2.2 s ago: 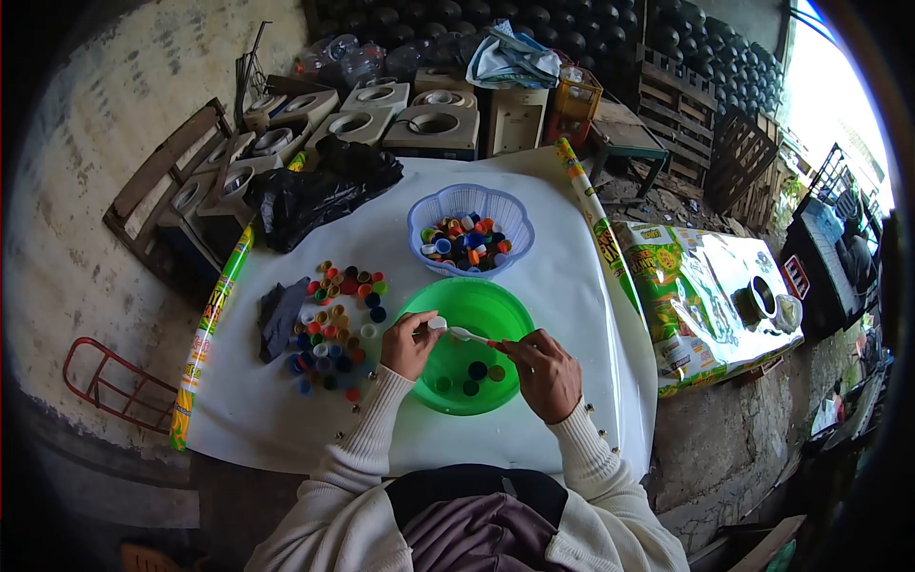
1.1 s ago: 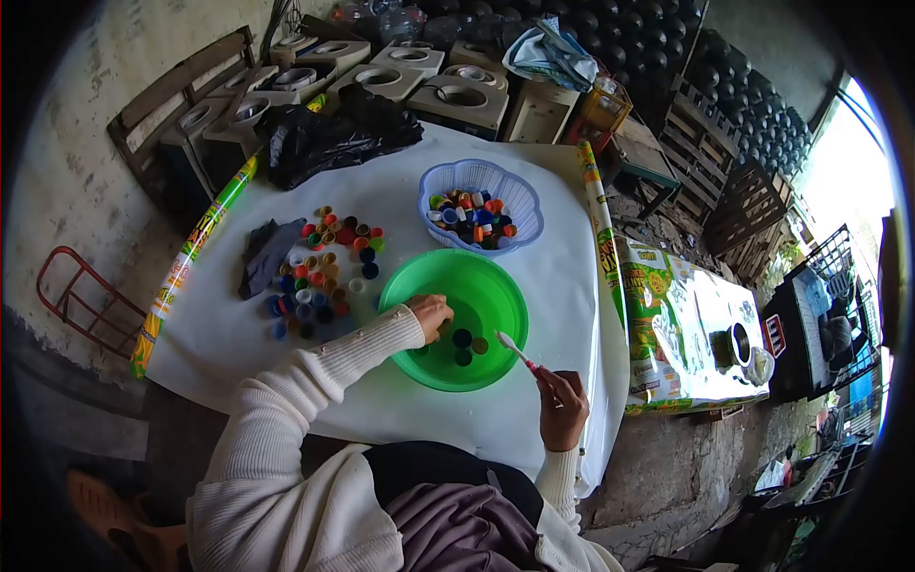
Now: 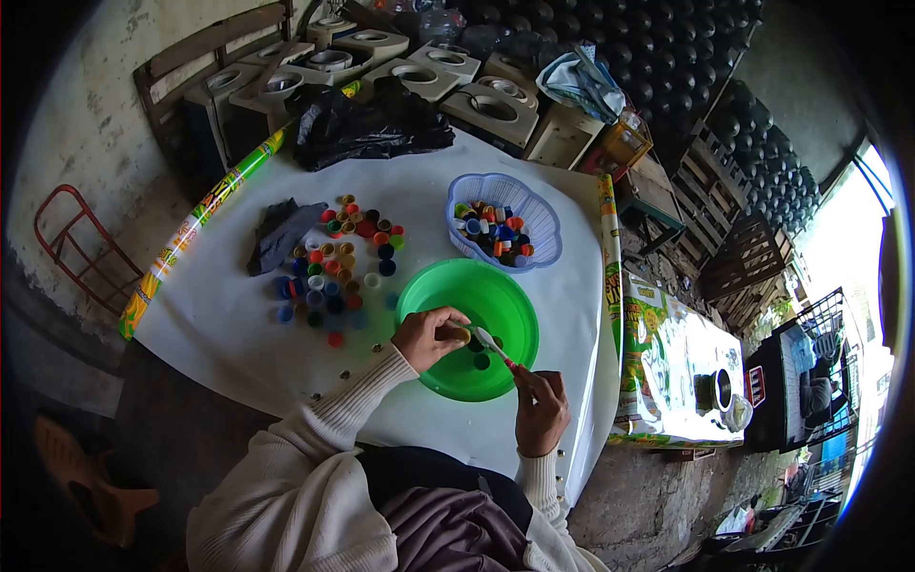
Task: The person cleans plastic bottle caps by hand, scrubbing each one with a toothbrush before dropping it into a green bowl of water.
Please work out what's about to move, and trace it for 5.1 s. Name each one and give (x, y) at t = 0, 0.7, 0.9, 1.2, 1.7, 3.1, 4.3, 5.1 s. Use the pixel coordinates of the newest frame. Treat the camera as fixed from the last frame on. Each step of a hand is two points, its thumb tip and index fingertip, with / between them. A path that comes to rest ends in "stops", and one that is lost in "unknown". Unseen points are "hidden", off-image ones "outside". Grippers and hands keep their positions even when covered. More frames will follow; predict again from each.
red and white toothbrush: (503, 356) (508, 353) (491, 355) (489, 355) (487, 357) (491, 338) (497, 333) (508, 336)
gold bottle cap: (463, 335) (458, 333) (452, 325) (450, 327) (457, 330) (449, 323) (462, 316) (466, 318)
right hand: (516, 378)/(519, 370) (519, 376)/(525, 367) (504, 380)/(510, 372) (493, 379)/(499, 373) (491, 382)/(496, 375) (513, 354)/(515, 344) (513, 358)/(516, 348) (525, 354)/(527, 347)

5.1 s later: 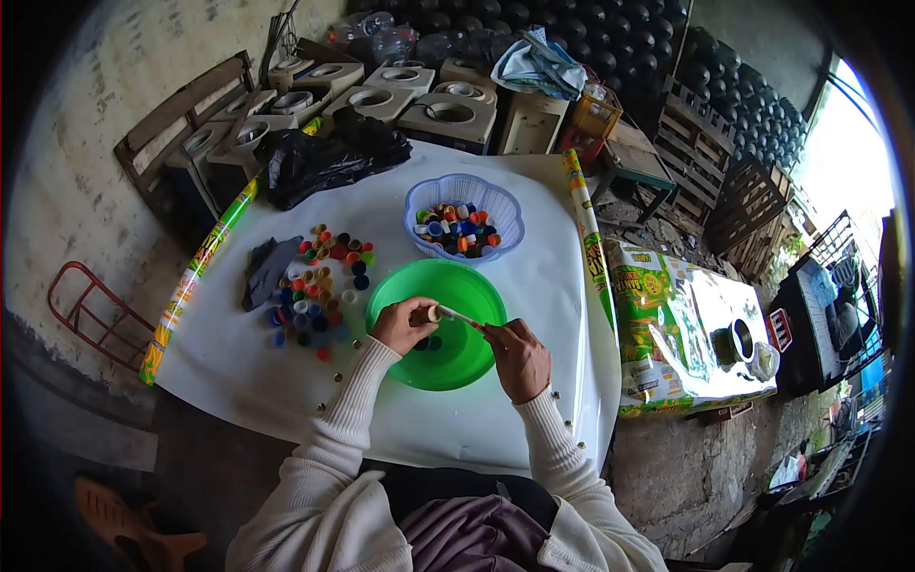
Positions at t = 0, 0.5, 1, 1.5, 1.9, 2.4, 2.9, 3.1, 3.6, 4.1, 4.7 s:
red and white toothbrush: (469, 322) (464, 317) (455, 315) (451, 309) (450, 313) (454, 312) (461, 309) (461, 308) (483, 317) (503, 329) (467, 329)
gold bottle cap: (430, 313) (426, 312) (421, 305) (421, 298) (420, 300) (419, 293) (428, 295) (428, 302) (433, 323) hidden hidden
left hand: (434, 325)/(434, 306) (430, 322)/(426, 304) (426, 317)/(426, 299) (419, 304)/(425, 296) (421, 306)/(427, 297) (412, 286)/(422, 289) (427, 294)/(432, 290) (431, 311)/(429, 297) (435, 327)/(432, 315) (441, 280)/(446, 259) (434, 334)/(436, 312)
right hand: (489, 337)/(490, 329) (486, 325)/(475, 321) (477, 331)/(479, 323) (470, 326)/(472, 318) (468, 328)/(472, 320) (471, 332)/(472, 323) (480, 328)/(481, 319) (478, 325)/(479, 318) (500, 337)/(501, 331) (520, 349)/(523, 342) (486, 349)/(488, 340)

